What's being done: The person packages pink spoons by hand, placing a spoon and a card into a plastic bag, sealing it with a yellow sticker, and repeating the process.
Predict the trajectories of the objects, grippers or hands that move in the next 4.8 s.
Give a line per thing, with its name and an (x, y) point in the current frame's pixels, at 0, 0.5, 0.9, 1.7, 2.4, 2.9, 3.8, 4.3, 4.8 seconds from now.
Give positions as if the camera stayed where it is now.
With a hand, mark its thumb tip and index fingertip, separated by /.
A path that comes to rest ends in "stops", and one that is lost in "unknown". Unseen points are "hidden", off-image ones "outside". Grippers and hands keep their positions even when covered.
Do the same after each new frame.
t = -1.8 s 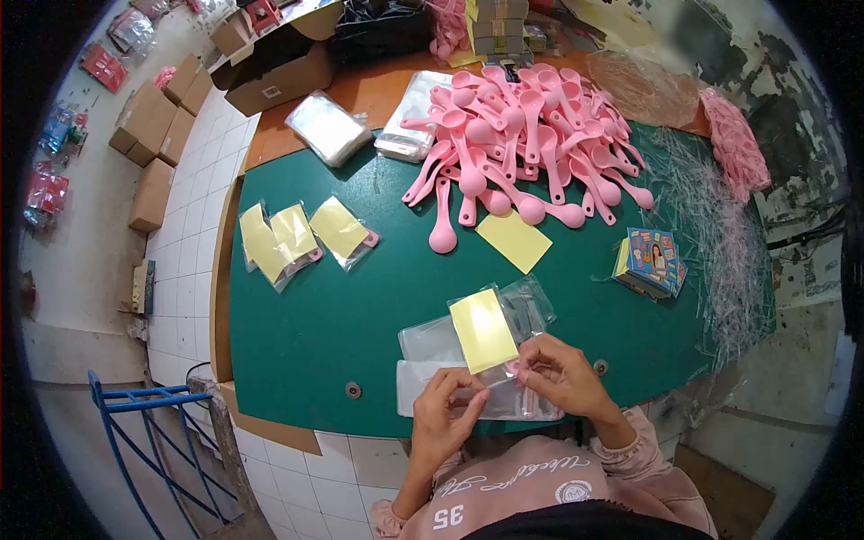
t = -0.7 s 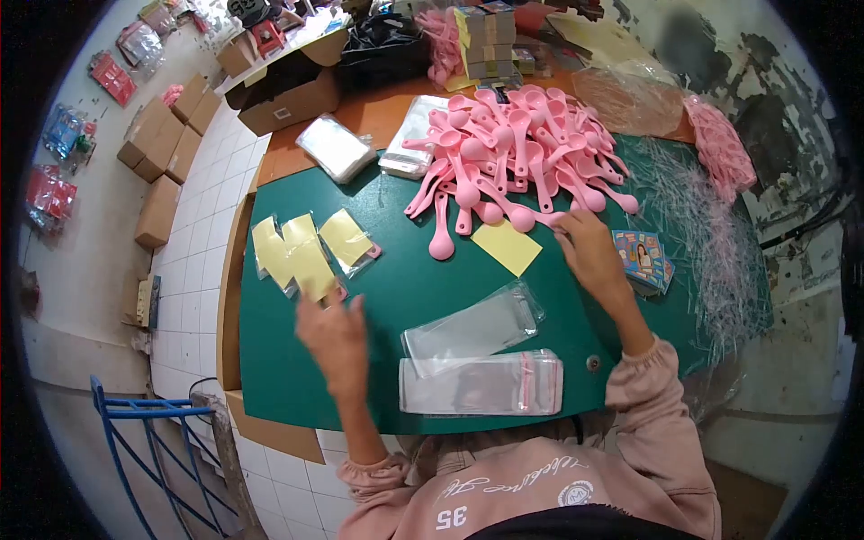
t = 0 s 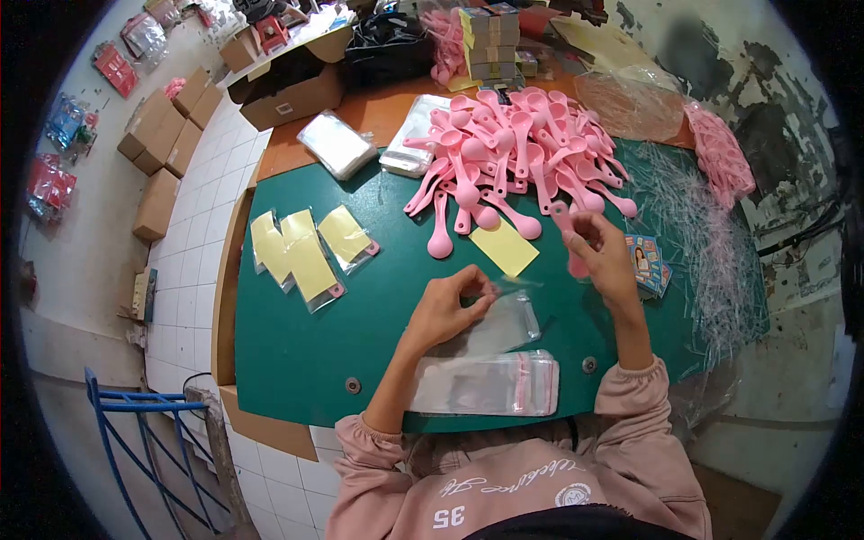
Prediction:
pink plastic spoon: (570, 236) (528, 258) (498, 286) (428, 306) (444, 311) (470, 326) (512, 276) (500, 282) (499, 282)
clear plastic bag: (475, 321) (463, 321) (461, 321) (429, 290) (442, 311) (477, 320) (510, 277) (491, 288) (492, 288)
picture card with yellow back: (504, 246) (504, 246) (504, 246) (504, 247) (523, 237) (489, 305) (501, 258) (491, 268) (492, 268)
left hand: (492, 303)/(483, 289) (489, 286)/(483, 267) (493, 288)/(496, 266) (406, 244)/(432, 237) (453, 258)/(472, 261) (483, 291)/(490, 248) (478, 321)/(460, 280) (453, 357)/(441, 324) (444, 357)/(433, 324)
right hand: (565, 232)/(565, 225) (544, 250)/(550, 216) (526, 260)/(511, 236) (508, 279)/(519, 243) (554, 231)/(552, 204) (506, 302)/(511, 281) (530, 301)/(531, 270) (489, 359)/(492, 340) (484, 356)/(484, 342)

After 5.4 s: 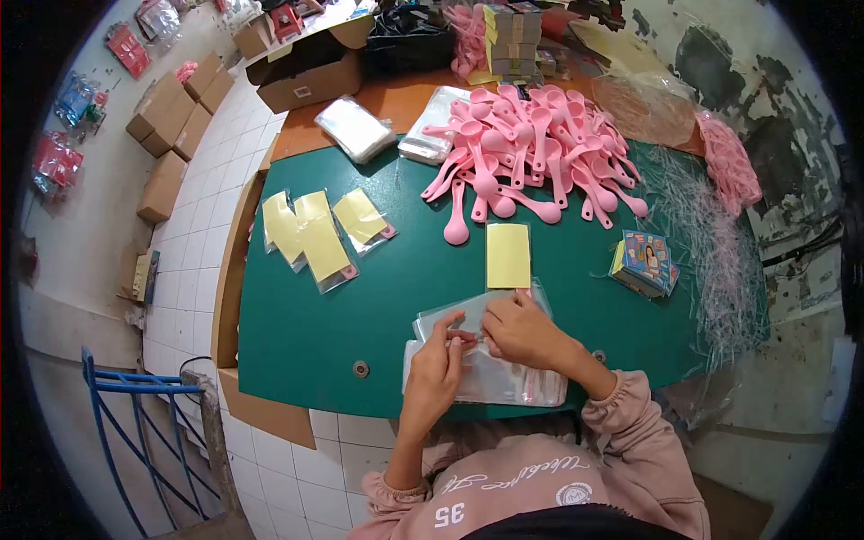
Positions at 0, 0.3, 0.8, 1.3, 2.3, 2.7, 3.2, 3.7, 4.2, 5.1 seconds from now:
packaged pink spoon with yellow card: (325, 255) (325, 255) (325, 255) (325, 255) (325, 255) (325, 255) (325, 255) (325, 255) (325, 255) (248, 216)
packaged pink spoon with yellow card: (362, 220) (362, 220) (362, 220) (362, 220) (362, 220) (362, 220) (362, 220) (362, 220) (362, 220) (256, 193)
pink plastic spoon: (517, 269) (517, 267) (512, 284) (511, 284) (512, 288) (511, 284) (512, 279) (510, 281) (507, 282) hidden
picture card with yellow back: (508, 255) (508, 255) (504, 270) (502, 270) (501, 273) (498, 271) (501, 268) (494, 270) (491, 274) hidden
left hand: (458, 338)/(459, 317) (462, 336)/(465, 314) (491, 318)/(484, 287) (493, 327)/(490, 297) (500, 326)/(495, 299) (499, 327)/(504, 310) (491, 323)/(496, 315) (495, 321)/(487, 320) (490, 315)/(486, 299) (274, 218)/(259, 200)
right hand: (488, 343)/(492, 330) (511, 330)/(513, 316) (511, 361)/(513, 351) (524, 343)/(520, 322) (544, 356)/(548, 344) (706, 214)/(709, 199) (528, 321)/(530, 305) (528, 296)/(532, 294) (525, 299)/(519, 277) (532, 269)/(526, 263)

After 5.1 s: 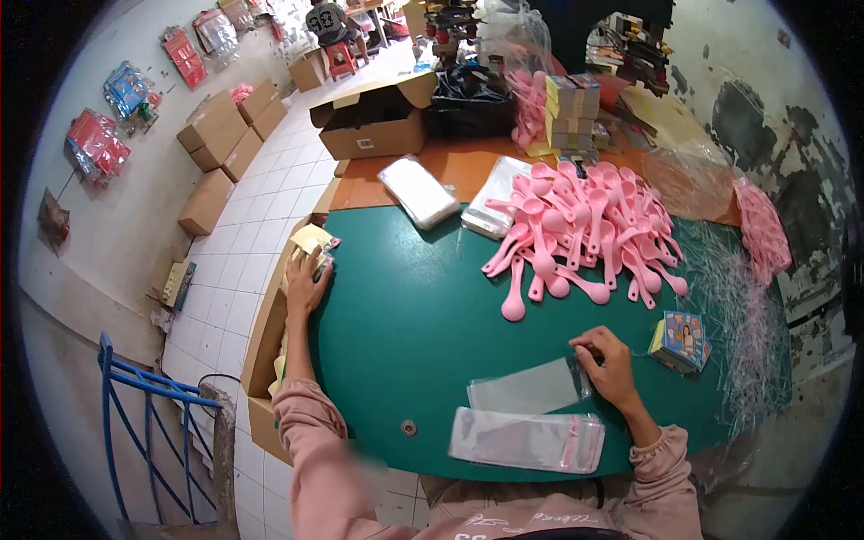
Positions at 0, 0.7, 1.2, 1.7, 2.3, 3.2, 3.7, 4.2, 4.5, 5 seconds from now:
pink plastic spoon: (582, 283) (574, 278) (580, 289) (604, 322) (595, 357) (602, 334) (607, 331) (592, 341) (582, 359) (532, 354)
clear plastic bag: (529, 389) (529, 389) (529, 389) (533, 381) (530, 378) (526, 377) (529, 371) (530, 375) (542, 378) (547, 355)
left hand: (331, 269)/(316, 247) outside outside (554, 376)/(554, 356) (546, 362)/(546, 348) (545, 348)/(545, 329) (546, 344)/(544, 329) (549, 348)/(549, 331) (563, 363)/(559, 372) (538, 341)/(564, 341)
right hand: (581, 350)/(576, 343) (571, 309)/(572, 289) (581, 305)/(590, 287) (615, 313)/(625, 288) (616, 332)/(615, 327) (637, 325)/(642, 316) (642, 324)/(644, 316) (629, 332)/(635, 320) (607, 341)/(618, 332) (692, 321)/(705, 315)

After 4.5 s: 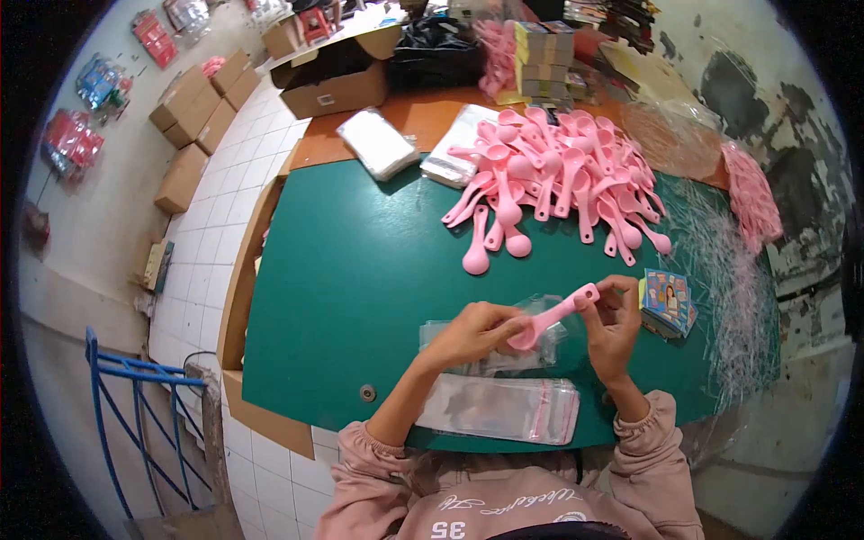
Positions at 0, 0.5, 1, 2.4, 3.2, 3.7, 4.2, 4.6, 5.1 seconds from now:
pink plastic spoon: (552, 317) (487, 314) (475, 326) (530, 326) (524, 315) (523, 314) (522, 312) (521, 313) (501, 312)
clear plastic bag: (506, 337) (501, 310) (490, 316) (530, 315) (514, 313) (513, 313) (513, 312) (510, 314) (493, 309)
picture card with yellow back: (668, 297) (668, 297) (675, 300) (520, 306) (512, 294) (512, 296) (512, 294) (510, 296) (492, 289)
left hand: (528, 321)/(526, 331) (490, 293)/(522, 294) (495, 282)/(514, 288) (499, 325)/(508, 269) (505, 368)/(490, 327) (498, 373)/(487, 333) (489, 372)/(478, 334) (480, 367)/(473, 332) (481, 349)/(478, 327)
right hand: (578, 298)/(591, 287) (677, 282)/(691, 276) (705, 286)/(711, 283) (560, 307)/(571, 301) (539, 382)/(536, 360) (515, 388)/(516, 369) (513, 379)/(513, 363) (503, 389)/(509, 375) (527, 412)/(530, 396)

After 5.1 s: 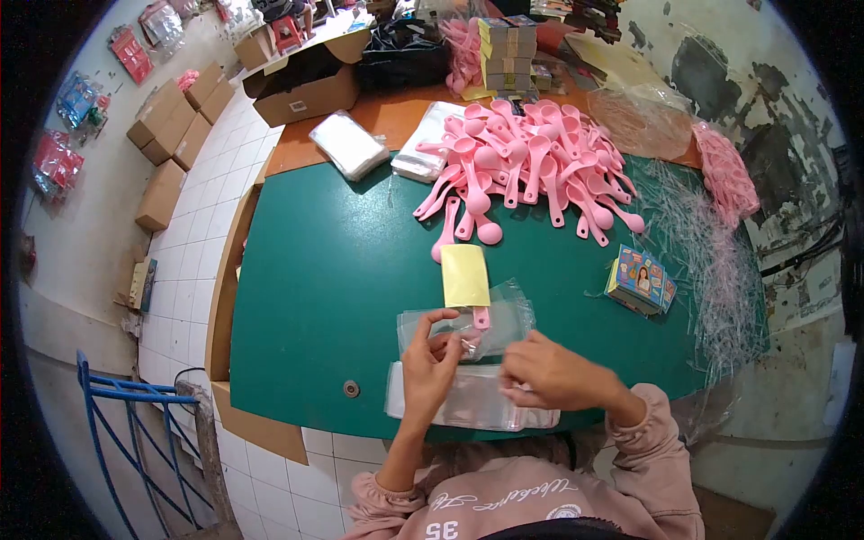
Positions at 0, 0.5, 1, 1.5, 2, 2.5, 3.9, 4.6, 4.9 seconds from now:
pink plastic spoon: (475, 297) (479, 313) (481, 312) (478, 307) (469, 305) (468, 316) (475, 310) (471, 315) (287, 266)
clear plastic bag: (467, 296) (470, 309) (471, 309) (467, 305) (456, 305) (457, 313) (463, 305) (460, 309) (279, 263)
picture card with yellow back: (464, 275) (466, 293) (466, 296) (462, 291) (451, 291) (453, 300) (458, 296) (455, 298) (273, 256)
left hand: (458, 335)/(453, 314) (467, 359)/(462, 330) (472, 361)/(459, 322) (467, 349)/(478, 336) (452, 352)/(458, 337) (443, 359)/(450, 346) (459, 350)/(452, 346) (444, 345)/(443, 315) (282, 285)/(272, 274)
right hand: (509, 395)/(510, 378) (489, 389)/(487, 367) (488, 388)/(487, 373) (681, 223)/(683, 206) (504, 347)/(498, 325) (498, 354)/(495, 339) (496, 324)/(501, 325) (497, 327)/(488, 310) (517, 315)/(509, 308)

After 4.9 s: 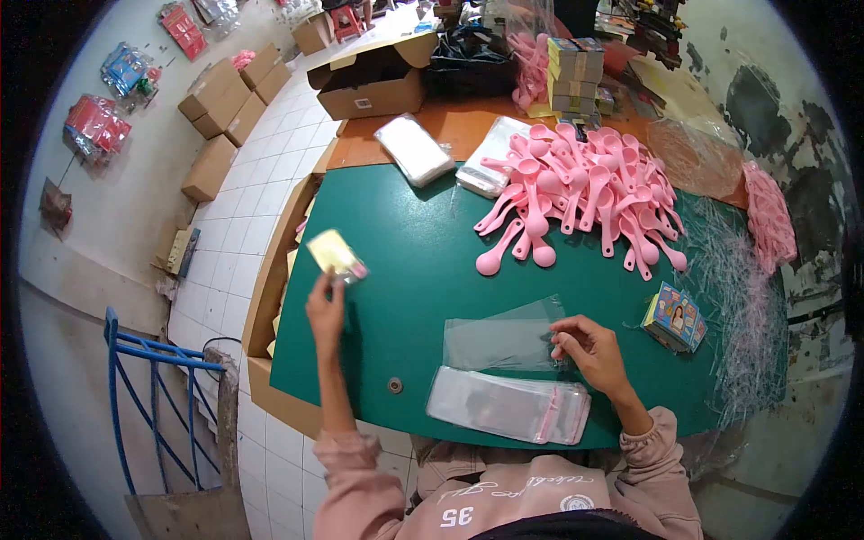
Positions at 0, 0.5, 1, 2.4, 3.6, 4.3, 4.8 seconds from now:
pink plastic spoon: (499, 248) (500, 251) (568, 243) (518, 325) (504, 321) (517, 335) (518, 343)
clear plastic bag: (502, 340) (502, 340) (514, 340) (524, 325) (509, 317) (527, 331) (525, 339)
picture card with yellow back: (678, 315) (678, 315) (678, 315) (678, 315) (579, 291) (543, 323) (530, 334)
left hand: (339, 280)/(329, 267) (490, 316)/(488, 298) (524, 312)/(521, 305) (558, 283)/(571, 294) (534, 282)/(533, 300) (552, 313)/(561, 272) (556, 324)/(562, 267)
right hand: (560, 338)/(553, 330) (520, 256)/(506, 248) (577, 260)/(570, 246) (596, 312)/(568, 287) (613, 281)/(612, 271) (573, 313)/(571, 307) (563, 332)/(553, 311)

